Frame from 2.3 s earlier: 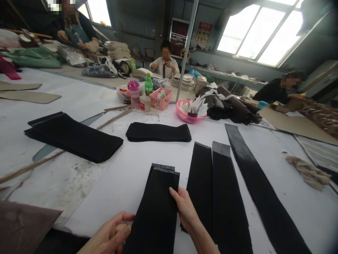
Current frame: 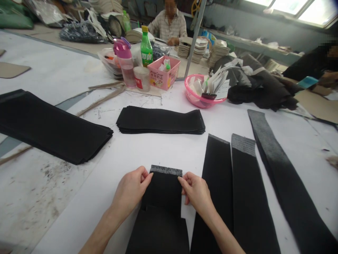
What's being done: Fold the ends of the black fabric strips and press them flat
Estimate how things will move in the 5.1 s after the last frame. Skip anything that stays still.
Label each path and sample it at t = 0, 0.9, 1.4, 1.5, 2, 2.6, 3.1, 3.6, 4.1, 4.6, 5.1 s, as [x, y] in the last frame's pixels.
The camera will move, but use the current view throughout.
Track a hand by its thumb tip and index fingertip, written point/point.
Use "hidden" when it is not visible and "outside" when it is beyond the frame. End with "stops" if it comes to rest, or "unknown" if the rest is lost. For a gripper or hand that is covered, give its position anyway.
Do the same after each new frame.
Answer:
black fabric strip: [161, 217] [162, 214] [162, 213] [162, 213] [163, 214] [162, 214] [162, 215] [161, 220] [160, 229] [160, 228] [160, 225]
left hand: [152, 174]/[146, 183] [152, 174]/[146, 183] [151, 175]/[146, 183] [151, 175]/[146, 183] [151, 174]/[146, 184] [150, 174]/[146, 182] [151, 173]/[146, 182] [156, 181]/[164, 174] [156, 182]/[167, 173] [151, 183]/[160, 174] [154, 175]/[157, 176]
right hand: [181, 178]/[183, 187] [182, 179]/[184, 186] [182, 178]/[183, 186] [182, 178]/[183, 185] [182, 178]/[183, 186] [181, 176]/[183, 186] [181, 176]/[183, 186] [181, 177]/[182, 185] [179, 182]/[173, 174] [189, 181]/[183, 175] [162, 171]/[166, 170]

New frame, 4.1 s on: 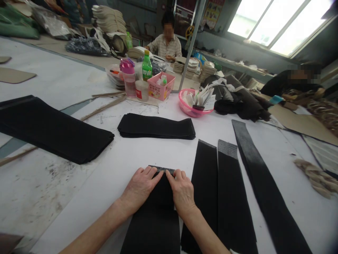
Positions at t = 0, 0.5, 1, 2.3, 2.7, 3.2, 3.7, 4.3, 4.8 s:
black fabric strip: [164, 171] [165, 171] [157, 169] [155, 171] [155, 172] [157, 172] [159, 174] [164, 172] [166, 175]
left hand: [152, 178]/[162, 171] [148, 179]/[157, 171] [151, 172]/[154, 173] [150, 172]/[153, 171] [149, 174]/[154, 171] [148, 175]/[156, 169] [152, 175]/[159, 170] [154, 176]/[163, 169] [158, 176]/[165, 170]
right hand: [172, 179]/[167, 172] [181, 177]/[176, 172] [158, 170]/[162, 168] [159, 171]/[156, 171] [159, 172]/[155, 171] [163, 172]/[160, 172] [163, 173]/[162, 173] [168, 172]/[167, 172] [170, 173]/[169, 173]

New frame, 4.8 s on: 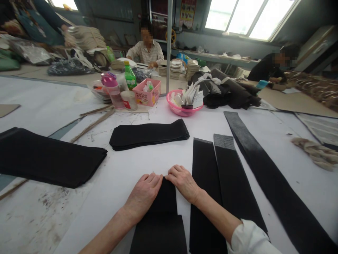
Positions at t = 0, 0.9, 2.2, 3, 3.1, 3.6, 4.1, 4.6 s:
black fabric strip: [164, 179] [169, 178] [171, 178] [162, 177] [162, 177] [158, 178] stops
left hand: [156, 182]/[163, 175] [159, 182]/[167, 175] [160, 181]/[170, 174] [146, 184]/[155, 174] [142, 185]/[152, 175] [137, 187]/[145, 177] [144, 185]/[155, 175] [134, 189]/[146, 179]
right hand: [167, 176]/[166, 177] [172, 178]/[171, 178] [177, 181]/[171, 176] [177, 180]/[169, 173] [177, 180]/[169, 173] [175, 175]/[165, 173] [168, 181]/[162, 175] [177, 182]/[170, 175]

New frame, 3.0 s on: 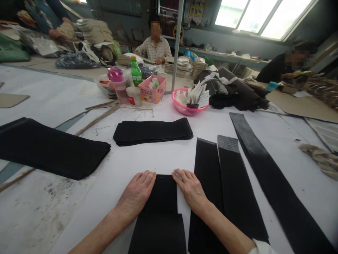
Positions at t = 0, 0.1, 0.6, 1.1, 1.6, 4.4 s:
black fabric strip: [164, 177] [164, 177] [160, 178] [160, 177] [161, 180] [148, 129]
black fabric strip: [160, 217] [160, 217] [158, 220] [159, 219] [160, 222] [148, 127]
left hand: [147, 183]/[157, 174] [143, 184]/[154, 174] [139, 186]/[147, 176] [146, 184]/[157, 174] [136, 187]/[148, 178] [127, 112]/[122, 114]
right hand: [179, 182]/[172, 174] [179, 181]/[172, 174] [177, 176]/[168, 173] [170, 182]/[164, 175] [179, 183]/[172, 176] [190, 124]/[192, 127]

